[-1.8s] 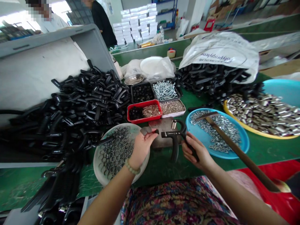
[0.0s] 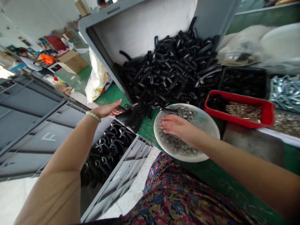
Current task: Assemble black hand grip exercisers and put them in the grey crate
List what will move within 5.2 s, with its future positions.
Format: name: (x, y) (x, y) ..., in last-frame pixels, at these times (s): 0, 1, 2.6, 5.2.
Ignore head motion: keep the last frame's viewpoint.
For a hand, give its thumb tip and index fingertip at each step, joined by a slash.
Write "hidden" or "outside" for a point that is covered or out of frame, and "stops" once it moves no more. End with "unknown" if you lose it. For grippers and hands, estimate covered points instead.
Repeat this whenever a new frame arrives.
bunch of black hand grip exercisers: (132, 116) (92, 154) (77, 186) hidden
left hand: (123, 105)/(125, 115) (79, 159)/(95, 155) (78, 183)/(73, 186) (297, 69)/(292, 64)
right hand: (163, 121)/(162, 120) (83, 159)/(95, 144) (134, 153)/(136, 154) outside

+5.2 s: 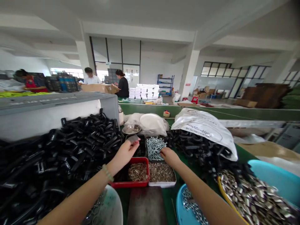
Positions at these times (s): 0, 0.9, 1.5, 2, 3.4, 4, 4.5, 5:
small black adjustment knob: hidden (138, 157) (152, 219) outside outside outside outside outside
silver bolt: hidden (155, 153) (156, 215) outside outside outside outside outside
small silver nut: hidden hidden hidden hidden hidden hidden (180, 215) outside
left hand: (138, 143)/(137, 139) (138, 156)/(140, 154) outside/(154, 212) outside (111, 204)/(110, 205) (184, 206)/(183, 209) (181, 214)/(180, 208) outside
right hand: (162, 153)/(161, 154) (153, 154)/(152, 154) (156, 222)/(156, 223) outside outside outside outside outside

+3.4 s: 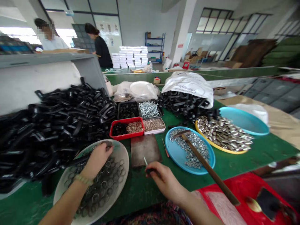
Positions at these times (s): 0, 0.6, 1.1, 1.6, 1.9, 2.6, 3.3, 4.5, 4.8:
small black adjustment knob: (149, 171) (179, 154) (177, 156) (146, 169) (144, 167) (147, 166) (138, 167) (145, 172) (144, 164)
silver bolt: (146, 162) (176, 147) (173, 149) (142, 163) (138, 165) (142, 161) (133, 162) (140, 166) (140, 157)
small silver nut: hidden hidden (167, 142) (140, 159) (135, 164) (141, 160) (133, 161) (139, 165) (140, 158)
short black plastic grip handle: hidden hidden hidden hidden (33, 187) (33, 187) (26, 183) (114, 164) (124, 159)
left hand: (116, 147)/(115, 148) (170, 138)/(170, 140) (167, 141)/(167, 138) (141, 158)/(142, 155) (131, 165)/(134, 168) (104, 168)/(114, 159) (47, 174)/(45, 172) (129, 169)/(136, 145) (132, 154)/(130, 149)
right hand: (151, 173)/(145, 171) (182, 157)/(178, 151) (179, 157)/(175, 153) (152, 172)/(142, 169) (144, 168)/(142, 165) (148, 167)/(146, 163) (139, 167)/(137, 164) (149, 174)/(141, 172) (151, 167)/(141, 162)

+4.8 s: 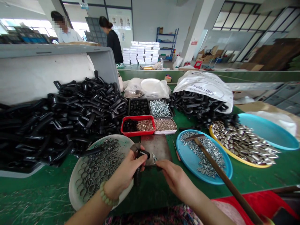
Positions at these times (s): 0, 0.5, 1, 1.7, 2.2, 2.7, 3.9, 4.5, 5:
wooden-handled hammer: (221, 173) (221, 173) (221, 173) (221, 173) (221, 173) (221, 173) (200, 144) (174, 144) (227, 155)
small black adjustment knob: (158, 166) (159, 169) (160, 175) (157, 166) hidden hidden hidden hidden hidden
short black plastic grip handle: (140, 160) (143, 164) (148, 166) (146, 161) (153, 145) (155, 147) (157, 147) (158, 147) (158, 141)
left hand: (146, 154)/(143, 149) (155, 163)/(149, 155) (156, 174)/(153, 156) (157, 169)/(154, 152) (155, 157)/(156, 150) (154, 154)/(159, 142) (155, 154)/(155, 144) (154, 153)/(155, 141) (149, 133)/(156, 135)
right hand: (165, 171)/(155, 164) (162, 179)/(153, 174) (162, 176)/(160, 170) (158, 168)/(158, 161) (144, 124)/(143, 124) (149, 123)/(146, 124) (198, 143)/(194, 139) (172, 146)/(171, 145) (232, 135)/(233, 138)

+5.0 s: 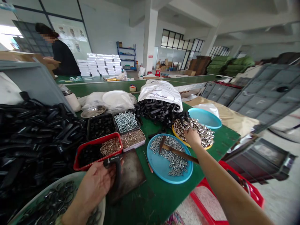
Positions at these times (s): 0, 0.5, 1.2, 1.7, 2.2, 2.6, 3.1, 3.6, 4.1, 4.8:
short black plastic grip handle: (116, 169) (116, 171) (113, 182) (116, 176) (126, 178) (124, 180) (117, 210) (115, 220) (116, 206) (117, 187)
shiny metal coil spring: hidden (181, 125) (126, 163) (122, 171) (123, 164) (117, 160) (121, 170) (118, 176) (117, 174) (131, 170)
long hooked black grip handle: hidden hidden hidden hidden (171, 110) (171, 106) (146, 188) (142, 202) (133, 181) (116, 170)
left hand: (108, 161)/(118, 158) (117, 159)/(111, 154) (109, 166)/(107, 160) (122, 174)/(121, 160) (126, 172)/(125, 170) (120, 161)/(120, 166) (118, 176)/(120, 179) (115, 182)/(115, 188) (112, 180)/(112, 174) (102, 145)/(103, 145)
right hand: (185, 130)/(187, 132) (179, 126)/(181, 126) (126, 163)/(125, 161) (122, 171)/(119, 171) (169, 111)/(167, 109) (168, 105)/(169, 104) (123, 159)/(128, 172) (114, 168)/(120, 182) (121, 152)/(116, 166) (111, 142)/(112, 144)

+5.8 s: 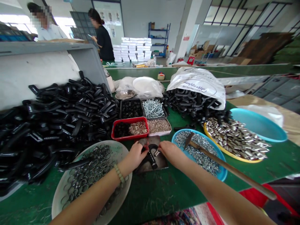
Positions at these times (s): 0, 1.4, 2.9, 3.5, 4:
wooden-handled hammer: (220, 162) (164, 151) (214, 160) stops
short black plastic grip handle: (147, 161) (148, 160) (154, 165) stops
shiny metal coil spring: (157, 153) (156, 152) (151, 148) stops
long hooked black grip handle: (148, 148) (147, 148) (144, 157) stops
left hand: (147, 149)/(148, 147) (145, 160)/(147, 145) (156, 122)/(155, 125) (156, 122)/(157, 126) (149, 139)/(150, 139)
right hand: (159, 148)/(160, 150) (161, 151)/(157, 148) (160, 129)/(157, 129) (156, 143)/(154, 145) (157, 148)/(154, 149)

